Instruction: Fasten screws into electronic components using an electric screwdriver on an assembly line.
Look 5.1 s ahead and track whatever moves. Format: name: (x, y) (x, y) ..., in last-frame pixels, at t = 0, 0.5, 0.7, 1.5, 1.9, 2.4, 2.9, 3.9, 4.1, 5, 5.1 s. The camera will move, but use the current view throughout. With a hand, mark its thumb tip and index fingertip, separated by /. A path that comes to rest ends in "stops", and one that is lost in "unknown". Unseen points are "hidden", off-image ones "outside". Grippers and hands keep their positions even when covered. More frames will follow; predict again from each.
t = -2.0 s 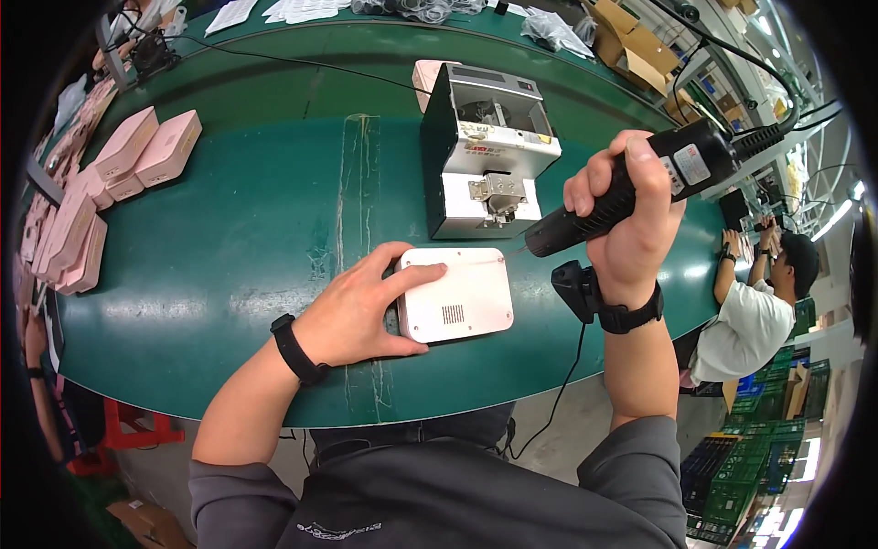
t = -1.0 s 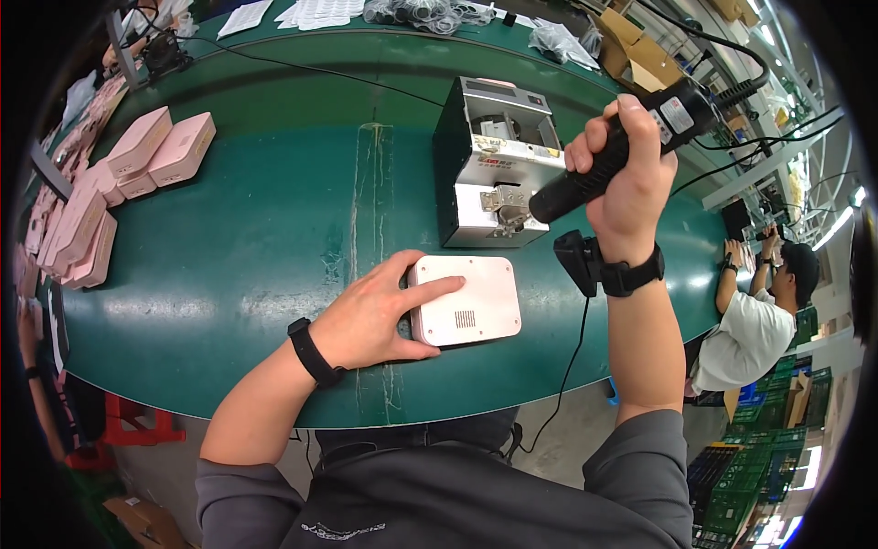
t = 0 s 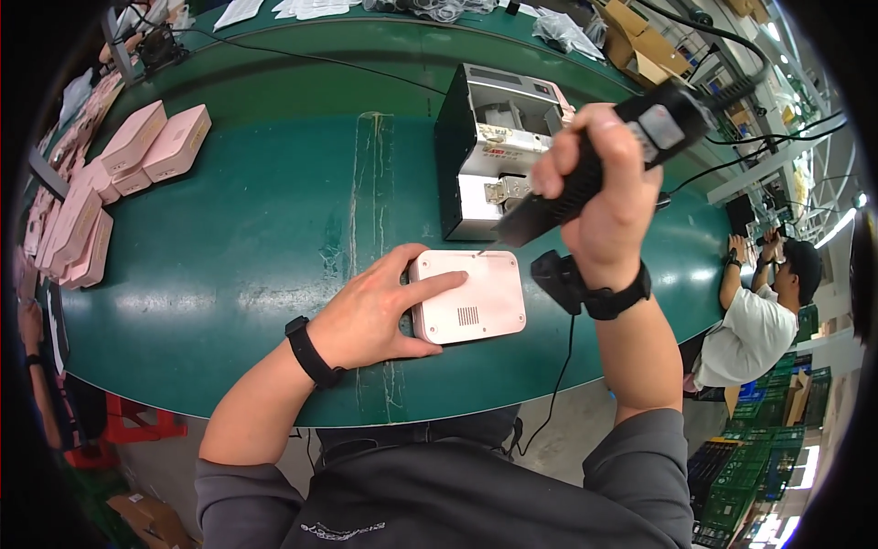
black electric screwdriver: (604, 165) (630, 149) (619, 177) (553, 170) (647, 159) (652, 212) (638, 252) (640, 206) (640, 256) (656, 170) (647, 152)
pink plastic device housing: (468, 295) (467, 296) (466, 295) (461, 295) (453, 277) stops
left hand: (430, 346)/(464, 278) (432, 344)/(466, 277) (432, 346)/(467, 277) (431, 349)/(469, 281) (421, 329)/(449, 256) (420, 325)/(448, 255) (419, 329)/(448, 257) (424, 332)/(453, 258) stops
right hand: (608, 114)/(580, 127) (641, 92)/(610, 103) (636, 114)/(587, 116) (512, 139)/(490, 148) (657, 106)/(630, 108) (669, 163)/(633, 167) (654, 217)/(623, 211) (671, 152)/(629, 154) (684, 210)/(631, 200) (682, 120)/(646, 119) (666, 100)/(636, 103)

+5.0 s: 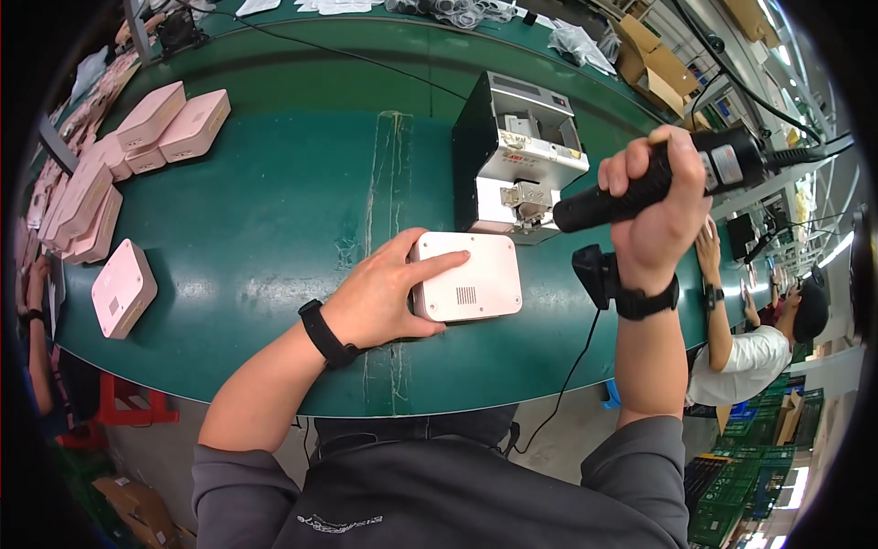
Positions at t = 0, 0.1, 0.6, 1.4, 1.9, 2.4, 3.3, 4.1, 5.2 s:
black electric screwdriver: (658, 180) (650, 163) (618, 255) (577, 240) (645, 256) (618, 261) (609, 256) (647, 267) (655, 208)
pink plastic device housing: (466, 276) (467, 277) (459, 275) (458, 274) (343, 237) (435, 129) (569, 99) stops
pink plastic device housing: (125, 288) (125, 288) (125, 288) (125, 288) (125, 288) (125, 288) (125, 290) (473, 321) hidden
left hand: (434, 326)/(466, 257) (435, 326)/(466, 257) (435, 321)/(464, 253) (438, 325)/(459, 251) (302, 226)/(338, 255) (337, 169)/(341, 203) (121, 261)/(102, 239) (441, 364)/(474, 297) unknown
right hand: (684, 135)/(651, 133) (670, 116)/(643, 118) (682, 209)/(606, 186) (617, 207)/(558, 194) (688, 231)/(666, 226) (651, 233)/(631, 234) (643, 226)/(626, 230) (674, 240)/(654, 236) (667, 168)/(643, 166)

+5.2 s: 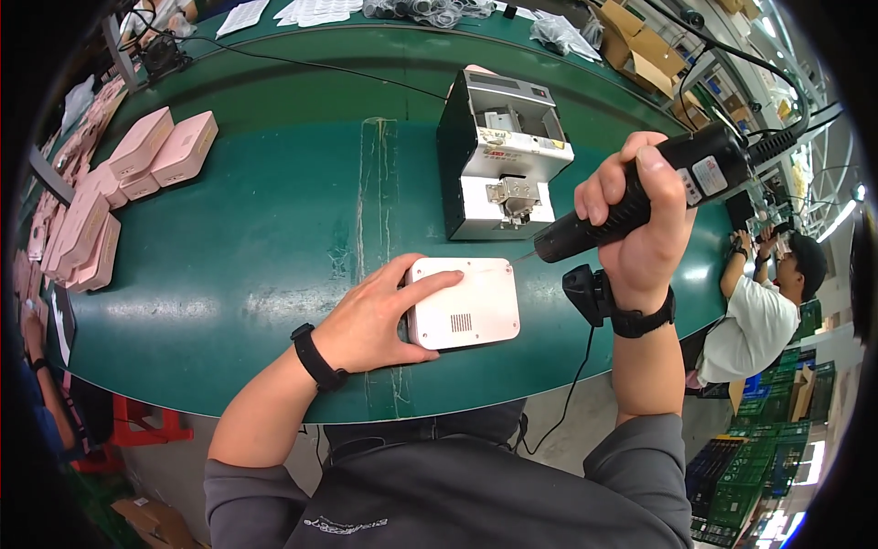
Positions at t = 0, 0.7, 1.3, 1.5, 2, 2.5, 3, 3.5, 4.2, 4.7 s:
black electric screwdriver: (642, 195) (619, 208) (626, 163) (622, 181) (587, 188) (636, 148) (609, 184) (521, 180) (646, 158) (638, 192)
pink plastic device housing: hidden (464, 301) (462, 302) (463, 301) (462, 303) (463, 303) (464, 301) (462, 300) (452, 283) (451, 283)
right hand: (651, 152)/(627, 152) (624, 171)/(606, 178) (632, 112)/(610, 120) (637, 135)/(604, 135) (590, 151)/(566, 157) (644, 97)/(620, 101) (628, 127)/(580, 124) (508, 139)/(487, 142) (649, 102)/(628, 110) (635, 143)/(615, 151)

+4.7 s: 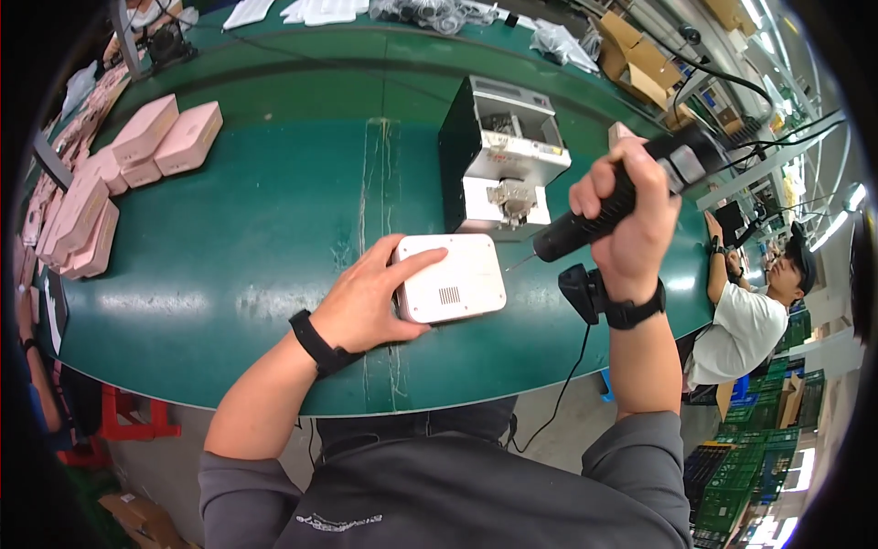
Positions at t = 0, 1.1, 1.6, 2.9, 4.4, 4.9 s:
black electric screwdriver: (631, 192) (644, 168) (624, 233) (600, 175) (641, 240) (599, 247)
pink plastic device housing: (450, 277) (461, 270) (442, 273) (430, 273) (367, 168) (374, 46)
left hand: (421, 324)/(444, 251) (420, 326)/(445, 251) (419, 324)/(444, 250) (420, 326)/(441, 252) (314, 185)/(352, 205) (302, 181)/(312, 186)
right hand: (630, 147)/(611, 154) (656, 121)/(630, 122) (654, 192)/(612, 185) (614, 122)/(589, 133) (682, 216)/(663, 215) (627, 218)/(609, 222)

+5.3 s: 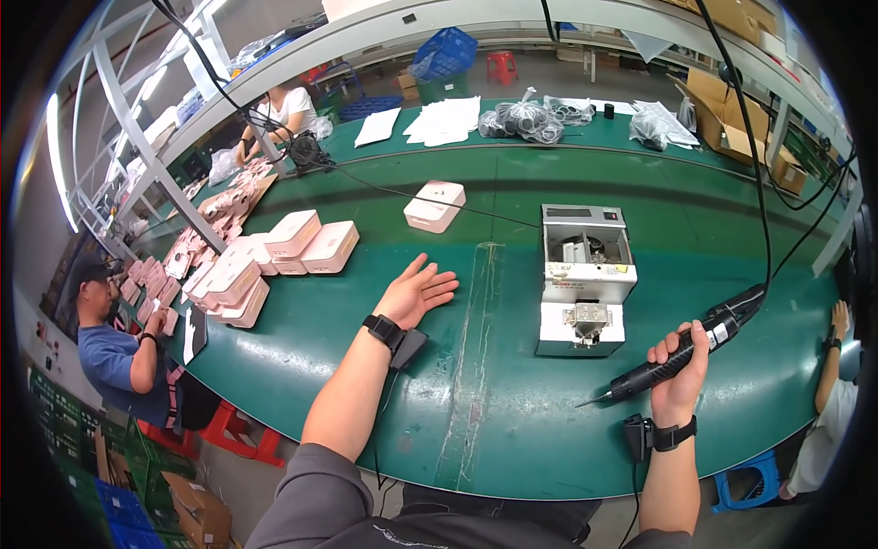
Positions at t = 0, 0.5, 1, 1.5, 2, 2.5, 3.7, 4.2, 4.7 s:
black electric screwdriver: (675, 360) (672, 357) (673, 357) (672, 368) (703, 370) (694, 317) (658, 311) (668, 266) (630, 292)
pink plastic device housing: (292, 232) (292, 232) (298, 232) (380, 284) (557, 402) stops
left hand: (433, 266)/(440, 261) (434, 295)/(440, 290) (310, 243)/(279, 226) (368, 327)/(361, 279) (516, 439)/(554, 396) (516, 437)/(552, 393) stops
right hand: (702, 322)/(686, 330) (702, 320)/(688, 328) (701, 319)/(686, 328) (704, 326)/(689, 336) (741, 349)/(723, 338) (715, 275)/(701, 265) (659, 272)/(651, 281) (672, 208)/(656, 218) (632, 248)/(619, 257)

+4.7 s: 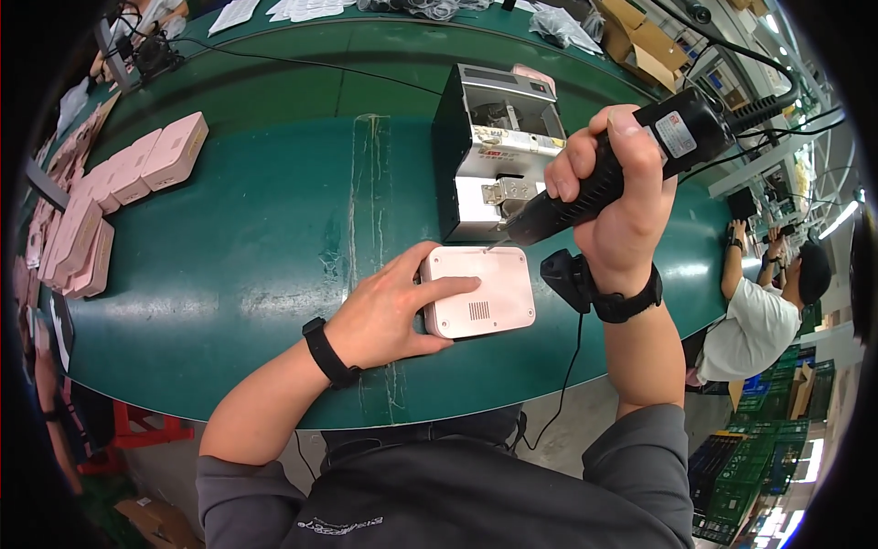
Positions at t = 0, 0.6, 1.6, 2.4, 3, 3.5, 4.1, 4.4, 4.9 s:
black electric screwdriver: (617, 167) (640, 232) (633, 271) (609, 188) (628, 182) (628, 169) (559, 176) (552, 173) (636, 145)
pink plastic device housing: (479, 291) (480, 289) (477, 291) (477, 292) (478, 293) (477, 292) (476, 290) (478, 290) (467, 277)
left hand: (442, 339)/(475, 284) (451, 306)/(460, 260) (454, 310)/(455, 300) (444, 347)/(473, 278) (441, 345)/(472, 279) (442, 343)/(473, 278) (442, 343)/(474, 277) (442, 342)/(476, 277) (432, 327)/(458, 261)
right hand: (630, 118)/(600, 125) (722, 179)/(674, 164) (726, 248)/(650, 210) (633, 142)/(602, 145) (649, 130)/(615, 137) (659, 111)/(616, 116) (558, 134)/(523, 138) (529, 131)/(503, 142) (656, 96)/(629, 98)

